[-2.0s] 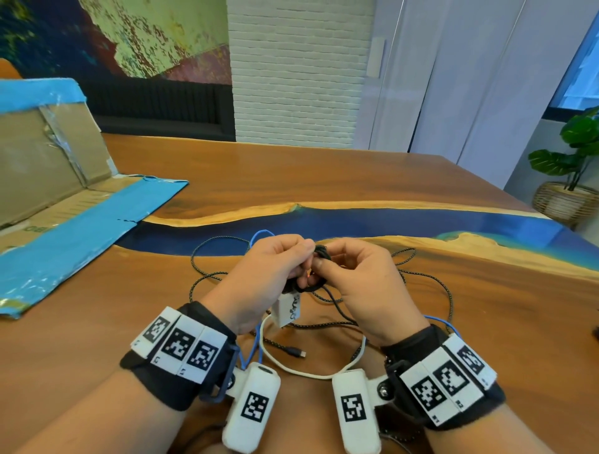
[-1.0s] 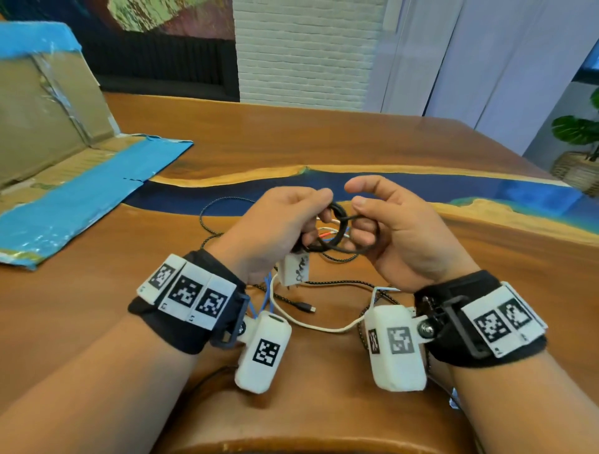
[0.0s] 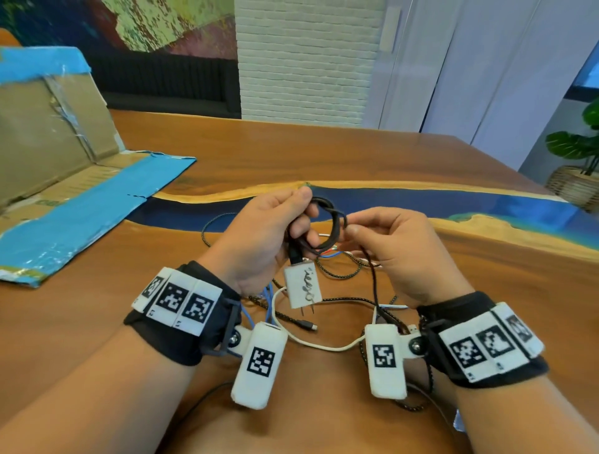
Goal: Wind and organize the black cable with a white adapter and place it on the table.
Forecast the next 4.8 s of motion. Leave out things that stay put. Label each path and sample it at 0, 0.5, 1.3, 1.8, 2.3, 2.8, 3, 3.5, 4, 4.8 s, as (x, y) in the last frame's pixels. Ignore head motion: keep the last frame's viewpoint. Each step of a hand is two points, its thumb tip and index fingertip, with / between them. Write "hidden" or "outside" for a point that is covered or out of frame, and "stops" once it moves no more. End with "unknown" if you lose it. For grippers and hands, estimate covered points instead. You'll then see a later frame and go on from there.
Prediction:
black cable with white adapter: (314, 243) (318, 241) (331, 248) (332, 224) (325, 215) (335, 224) (334, 222) (337, 226) (340, 225) (339, 237)
left hand: (306, 190)/(316, 215) (317, 195)/(325, 215) (321, 204)/(326, 226) (312, 199)/(315, 217) (298, 185)/(306, 207) (310, 196)/(319, 216) (311, 196)/(320, 214) (318, 203)/(323, 222) (323, 206)/(329, 224) (318, 199)/(331, 219)
right hand: (350, 229)/(343, 223) (339, 225)/(328, 224) (345, 217)/(340, 247) (359, 211)/(357, 200) (362, 217)/(352, 209) (344, 228)/(333, 218) (351, 221)/(341, 198) (351, 218)/(342, 199) (340, 232)/(349, 195) (315, 256)/(322, 233)

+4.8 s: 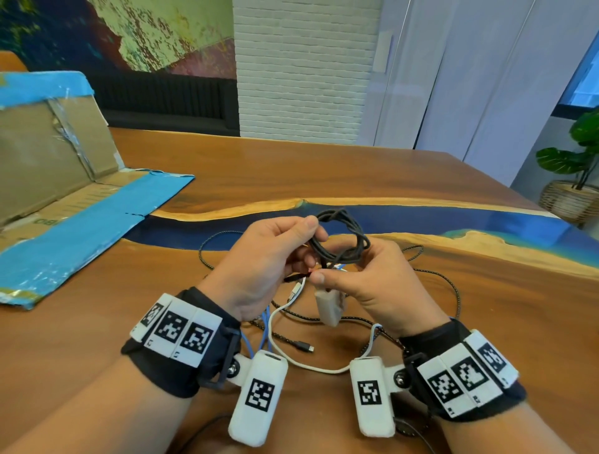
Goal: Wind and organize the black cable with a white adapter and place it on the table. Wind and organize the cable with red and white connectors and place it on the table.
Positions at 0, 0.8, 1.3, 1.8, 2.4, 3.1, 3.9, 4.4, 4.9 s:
black cable with white adapter: (335, 258) (365, 235) (341, 258) (347, 258) (335, 260) (330, 258) (517, 221) (578, 298) (566, 306)
left hand: (314, 221)/(327, 241) (320, 219)/(321, 257) (322, 247)/(339, 246) (323, 252)/(333, 236) (290, 213)/(299, 215) (294, 204)/(292, 204) (334, 250)/(323, 257) unknown
right hand: (311, 277)/(318, 254) (346, 236)/(357, 230) (321, 261)/(326, 260) (330, 252)/(333, 261) (322, 247)/(315, 260) (340, 240)/(327, 247) (512, 213)/(493, 201) (570, 286)/(563, 290) (572, 280)/(564, 274)

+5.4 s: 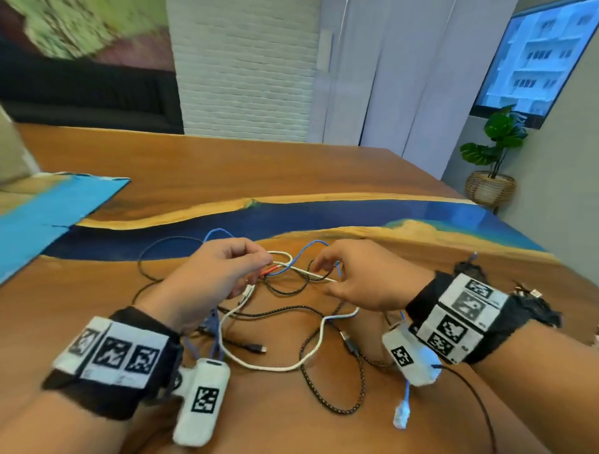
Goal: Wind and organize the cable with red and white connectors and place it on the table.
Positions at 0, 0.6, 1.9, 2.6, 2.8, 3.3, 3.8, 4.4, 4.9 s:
white cable with red connectors: (273, 314) (272, 307) (286, 228) (264, 221) (266, 243) (228, 289) (260, 267) (237, 269) (251, 250)
left hand: (267, 256)/(271, 269) (279, 272)/(280, 281) (269, 228)/(270, 245) (224, 231)/(241, 255) (241, 243)/(230, 280) (207, 215)/(233, 198) (249, 257)/(265, 295) (230, 237)/(244, 220) (228, 230)/(268, 236)
right hand: (322, 285)/(310, 271) (284, 316)/(277, 299) (281, 241)/(268, 207) (276, 262)/(261, 209) (276, 247)/(261, 238) (239, 319)/(252, 344) (280, 249)/(277, 255) (248, 292)/(241, 309) (291, 246)/(275, 236)

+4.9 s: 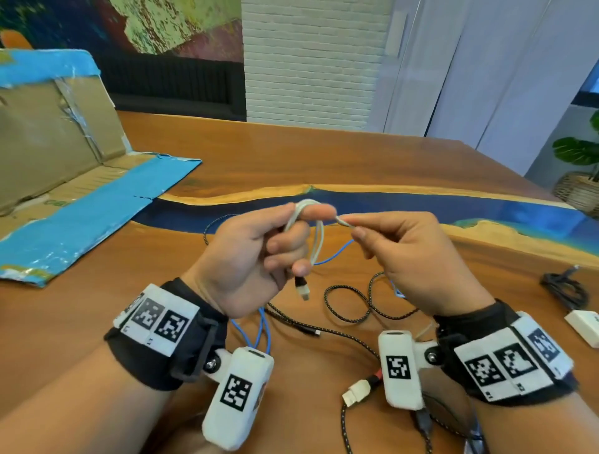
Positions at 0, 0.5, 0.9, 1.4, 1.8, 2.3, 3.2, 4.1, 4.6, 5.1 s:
white cable with red connectors: (314, 232) (304, 247) (320, 253) (298, 211) (309, 221) (290, 221) (322, 262) (311, 251) (308, 251) (301, 239)
left hand: (298, 206)/(339, 216) (309, 232)/(332, 227) (315, 222)/(328, 263) (269, 182)/(298, 181) (283, 195)/(295, 209) (282, 199)/(304, 185) (322, 227)/(315, 269) (311, 220)/(306, 247) (311, 216)/(311, 245) (293, 200)/(301, 230)
right hand: (357, 231)/(342, 219) (316, 274)/(315, 294) (351, 228)/(351, 229) (350, 237)/(327, 229) (342, 239)/(322, 231) (304, 279)/(301, 299) (336, 235)/(325, 230) (319, 248)/(310, 245) (316, 247)/(311, 246) (321, 257)/(318, 234)

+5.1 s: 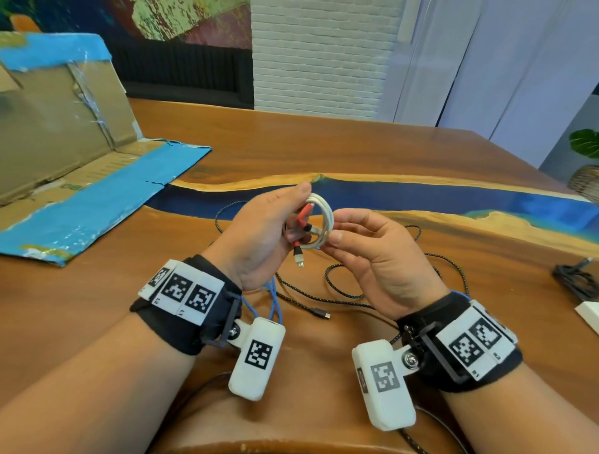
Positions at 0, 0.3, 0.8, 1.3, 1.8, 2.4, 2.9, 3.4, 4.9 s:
white cable with red connectors: (314, 223) (319, 228) (321, 238) (322, 227) (319, 223) (322, 233) (324, 230) (327, 235) (318, 216)
left hand: (307, 184)/(314, 213) (314, 193)/(319, 222) (320, 203)/(330, 230) (335, 206)/(328, 213) (316, 198)/(329, 216) (311, 202)/(334, 211) (312, 192)/(334, 202) (320, 199)/(344, 213) (294, 182)/(309, 183)
right hand: (333, 240)/(330, 219) (323, 248)/(324, 227) (320, 237)/(340, 223) (334, 226)/(324, 233) (379, 199)/(362, 218) (348, 217)/(345, 218) (350, 229)/(334, 217) (352, 217)/(335, 212) (332, 255)/(343, 250)

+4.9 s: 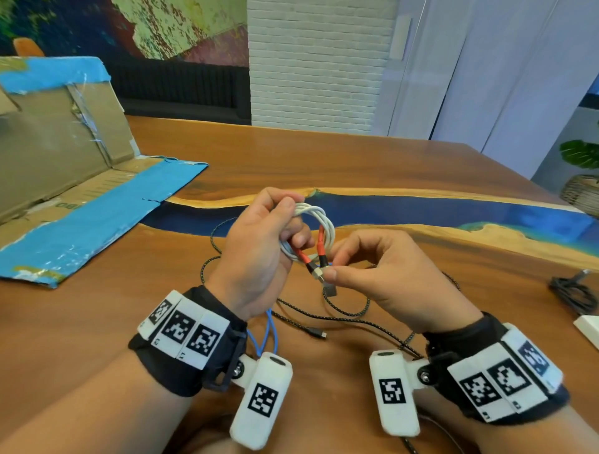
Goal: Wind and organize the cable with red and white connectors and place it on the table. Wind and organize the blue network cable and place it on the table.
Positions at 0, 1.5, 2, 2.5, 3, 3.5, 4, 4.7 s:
white cable with red connectors: (312, 236) hidden hidden outside outside hidden hidden hidden
blue network cable: (268, 330) (268, 330) (268, 330) (372, 246) (332, 263) (335, 255) (298, 229) (311, 205)

